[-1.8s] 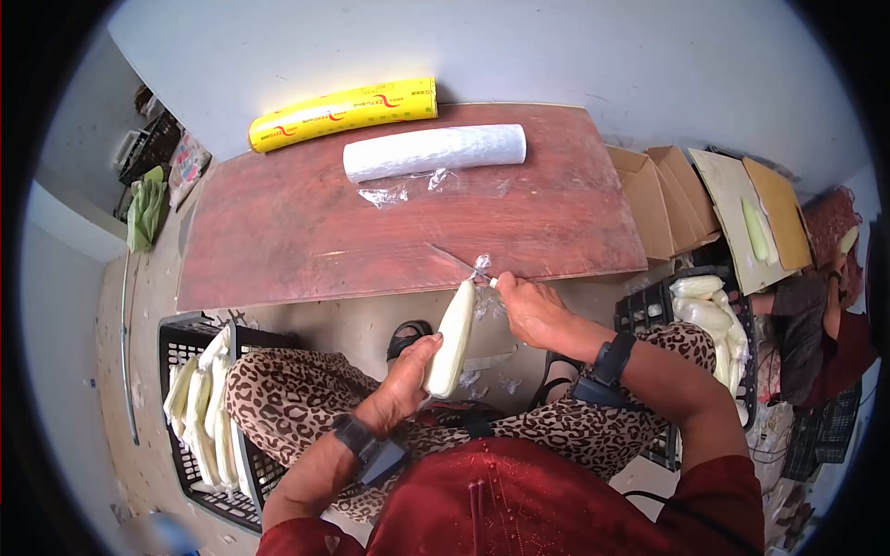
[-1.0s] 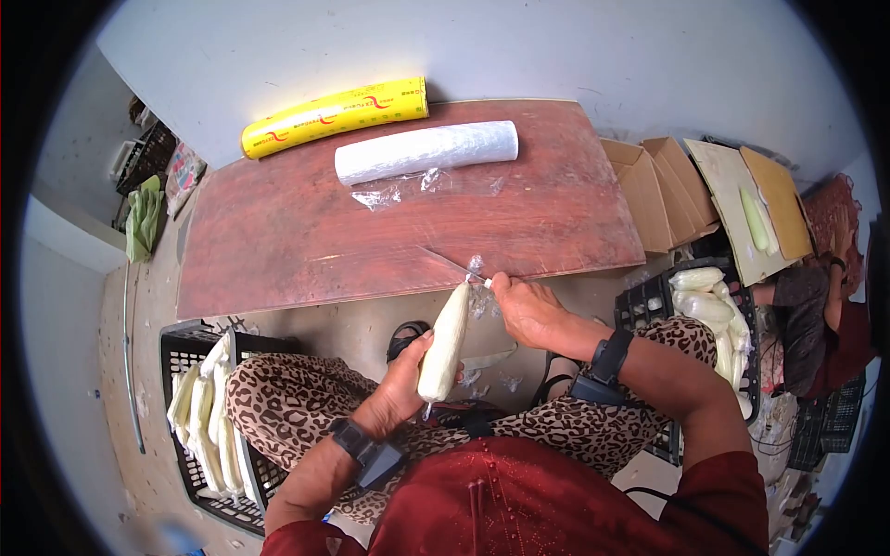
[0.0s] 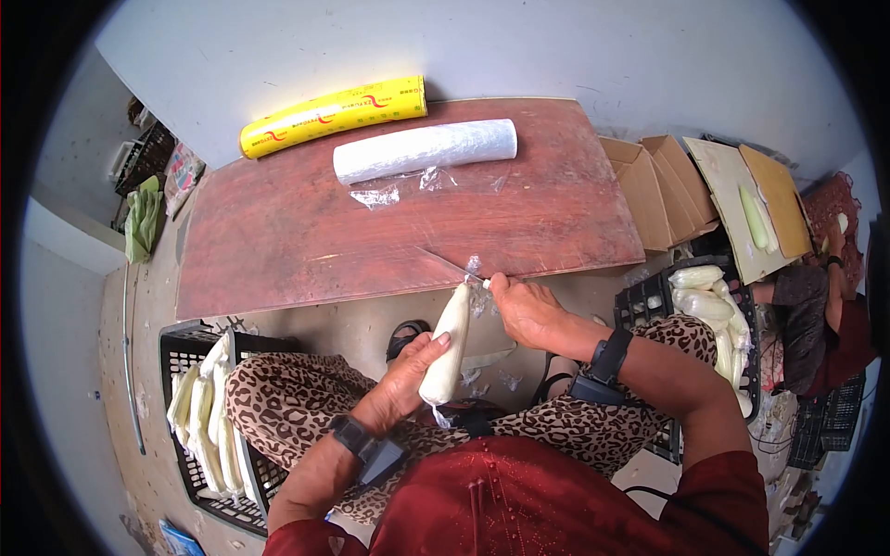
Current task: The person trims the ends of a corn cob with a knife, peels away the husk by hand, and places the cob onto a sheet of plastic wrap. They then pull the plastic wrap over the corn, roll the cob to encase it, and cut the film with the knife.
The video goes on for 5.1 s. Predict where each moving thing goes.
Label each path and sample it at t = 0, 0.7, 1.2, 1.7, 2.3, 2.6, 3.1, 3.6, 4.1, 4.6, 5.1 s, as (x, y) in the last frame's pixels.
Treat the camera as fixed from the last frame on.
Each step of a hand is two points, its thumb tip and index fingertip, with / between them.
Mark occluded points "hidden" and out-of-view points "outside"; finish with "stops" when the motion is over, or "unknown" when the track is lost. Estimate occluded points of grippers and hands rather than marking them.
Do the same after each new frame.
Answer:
left hand: (442, 335)/(453, 338) (459, 333)/(457, 335) (452, 317)/(464, 323) (458, 314)/(469, 323) (464, 297)/(466, 314) (464, 298)/(466, 311) (463, 290)/(467, 307) stops

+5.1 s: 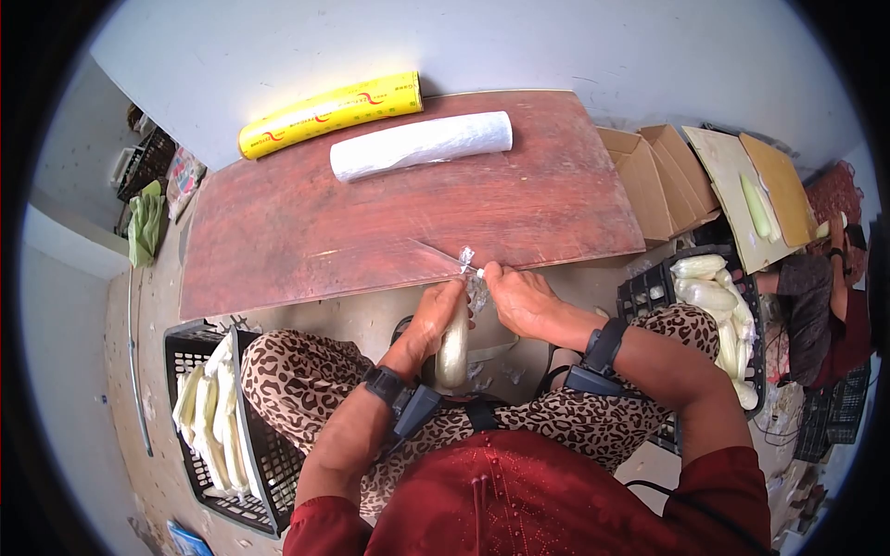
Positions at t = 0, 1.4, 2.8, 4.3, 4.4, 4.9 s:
plastic-wrapped corn cob: (453, 341) (448, 344) (445, 349) (440, 329) (429, 320) (405, 296)
knife: (453, 259) (461, 269) (455, 224) (442, 231) (446, 232) (435, 251)
left hand: (464, 276)/(470, 296) (459, 277)/(465, 300) (462, 297)/(468, 319) (427, 269)/(438, 285) (400, 260)/(415, 278) (349, 251)/(367, 264)
right hand: (505, 295)/(502, 279) (514, 305)/(511, 293) (471, 265)/(477, 271) (452, 276)/(463, 283) (453, 277)/(464, 284) (447, 293)/(452, 291)

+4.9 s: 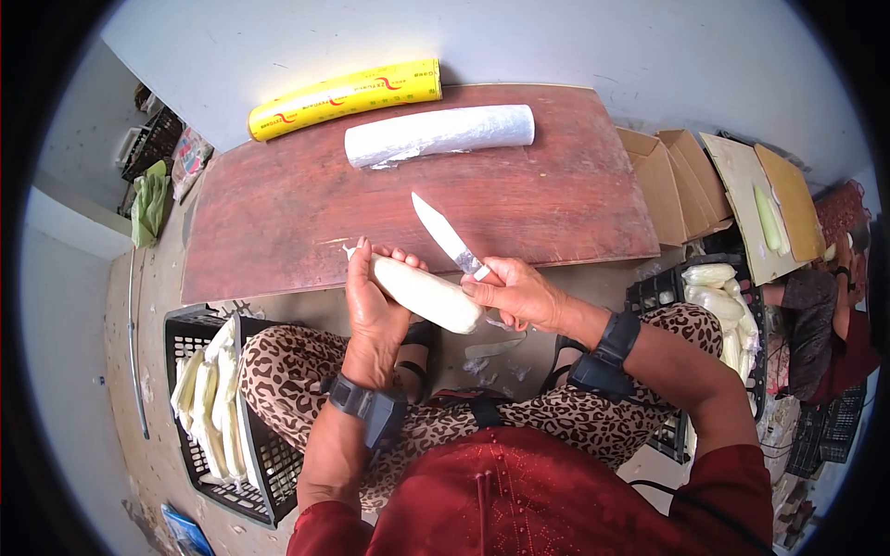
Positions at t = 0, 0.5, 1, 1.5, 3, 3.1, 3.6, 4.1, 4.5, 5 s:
plastic-wrapped corn cob: (420, 291) (422, 284) (418, 269) (408, 263) (445, 271) (441, 273) (444, 295) (469, 300) (474, 296) (474, 306)
knife: (453, 245) (449, 241) (464, 215) (457, 216) (534, 144) (529, 140) (510, 143) (505, 144) (504, 143) (483, 154)
left hand: (363, 241)/(382, 255) (380, 244)/(403, 245) (383, 244)/(414, 243) (370, 241)/(401, 238) (429, 259)/(433, 228) (423, 256)/(434, 234) (421, 258)/(477, 264) (450, 275)/(474, 274) (444, 263)/(475, 257) (473, 288)/(485, 267)
right hand: (464, 290)/(468, 287) (463, 289)/(467, 286) (481, 242)/(478, 267) (472, 303)/(472, 263) (511, 190)/(509, 200) (508, 193)/(506, 202) (493, 201)/(495, 206) (494, 207)/(495, 208) (494, 210)/(495, 215) (485, 226)/(491, 224)

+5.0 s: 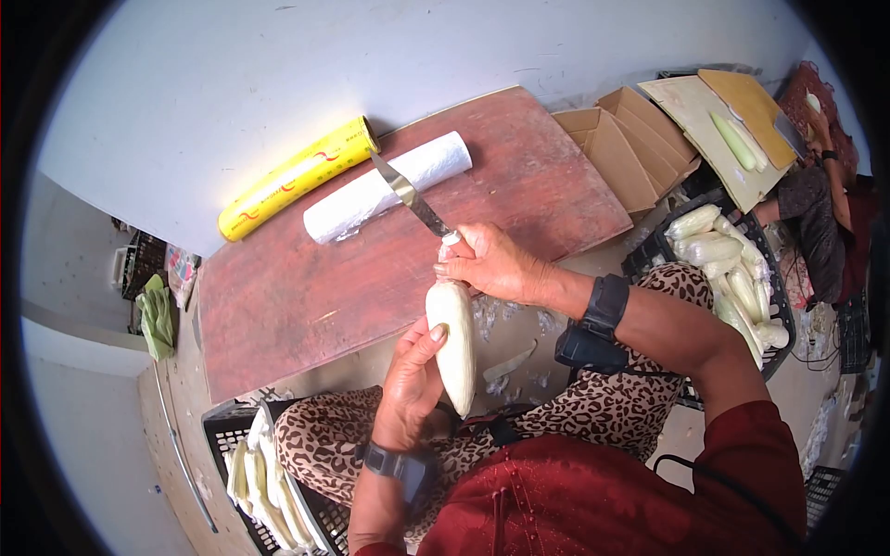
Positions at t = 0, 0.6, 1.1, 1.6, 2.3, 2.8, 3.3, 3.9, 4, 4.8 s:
plastic-wrapped corn cob: (452, 343) (452, 335) (465, 338) (460, 333) (463, 338) (462, 334) (472, 327) (471, 338) (469, 343) (463, 345)
knife: (417, 203) (416, 215) (415, 216) (416, 209) (413, 222) (415, 220) (411, 231) (403, 239) (404, 239) (411, 231)
left hand: (441, 329)/(452, 304) (478, 337)/(458, 308) (468, 328)/(455, 304) (441, 315)/(450, 297) (467, 326)/(454, 304) (449, 316)/(447, 301) (448, 319)/(450, 304) (442, 321)/(452, 297) (445, 321)/(450, 296) (461, 318)/(460, 293)
right hand: (441, 267)/(446, 263) (445, 268)/(451, 262) (443, 271)/(447, 265) (444, 267)/(450, 263) (443, 274)/(450, 270) (442, 272)/(450, 268) (445, 279)/(453, 276) (443, 288)/(451, 284) (443, 287)/(451, 282) (444, 279)/(449, 275)

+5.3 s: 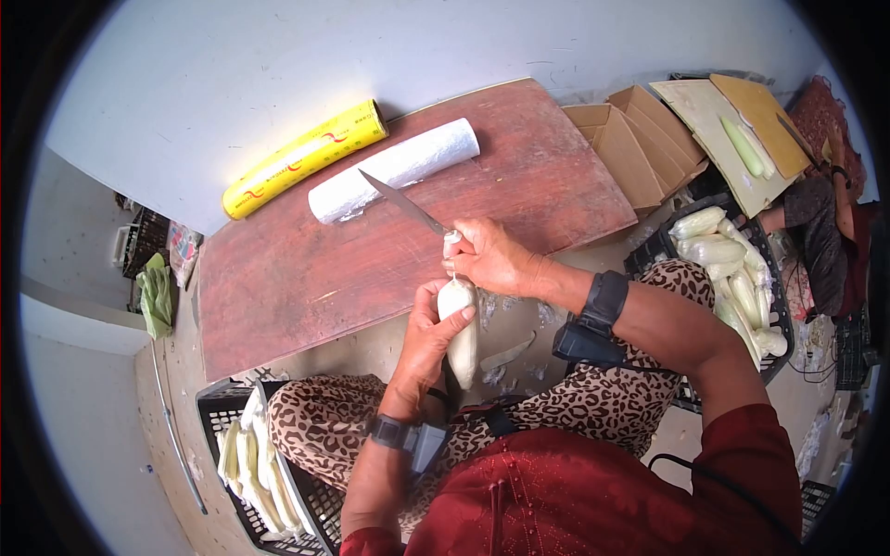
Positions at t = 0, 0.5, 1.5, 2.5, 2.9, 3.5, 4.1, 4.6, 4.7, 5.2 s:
knife: (416, 211) (415, 215) (413, 218) (414, 233) (415, 242) (415, 249) (410, 245) (407, 257) stops
left hand: (472, 308)/(456, 282) (475, 311)/(459, 289) (479, 316)/(459, 289) (439, 290)/(462, 292) (447, 293)/(468, 296) (457, 303)/(468, 305) (457, 302)/(464, 298) (452, 293)/(457, 294) stops
right hand: (446, 262)/(455, 254) (447, 261)/(455, 258) (447, 261)/(457, 256) (451, 265)/(464, 265) (452, 269)/(461, 268) (458, 272)/(463, 272) (449, 266)/(453, 265) (449, 273)/(454, 269) (450, 274)/(454, 269) (452, 280)/(448, 264)

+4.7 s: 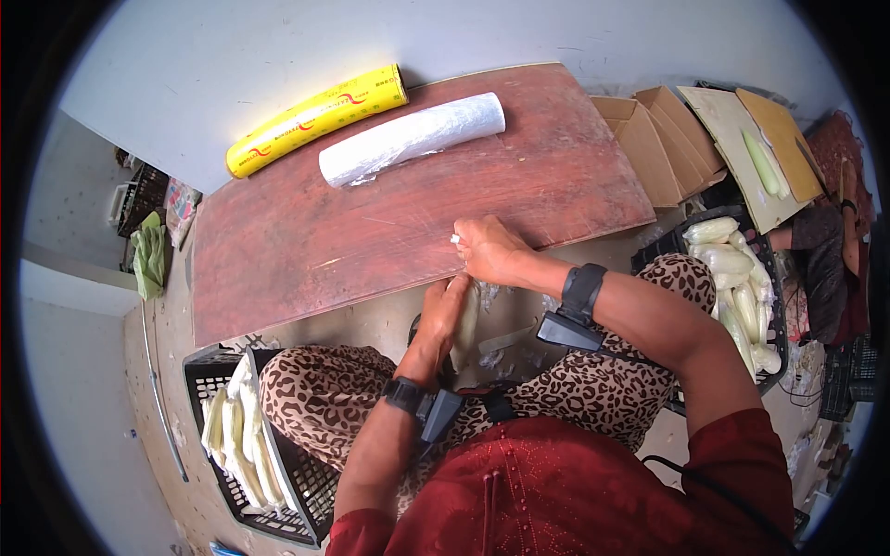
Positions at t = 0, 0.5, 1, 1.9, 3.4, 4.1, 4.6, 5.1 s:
knife: (420, 231) (417, 234) (446, 180) (463, 248) (456, 253) (469, 261) (489, 268) (470, 261)
left hand: (464, 272)/(468, 271) (460, 267)/(469, 273) (464, 266)/(474, 283) (464, 267)/(474, 286) (466, 271)/(467, 282) (462, 270)/(460, 276) (463, 270)/(459, 277) (464, 272)/(457, 286)
right hand: (465, 251)/(469, 247) (466, 257)/(463, 241) (473, 218)/(486, 214) (493, 273)/(500, 269) (490, 281)/(499, 276) (505, 287)/(514, 278) (524, 297)/(529, 289) (501, 286)/(509, 278)

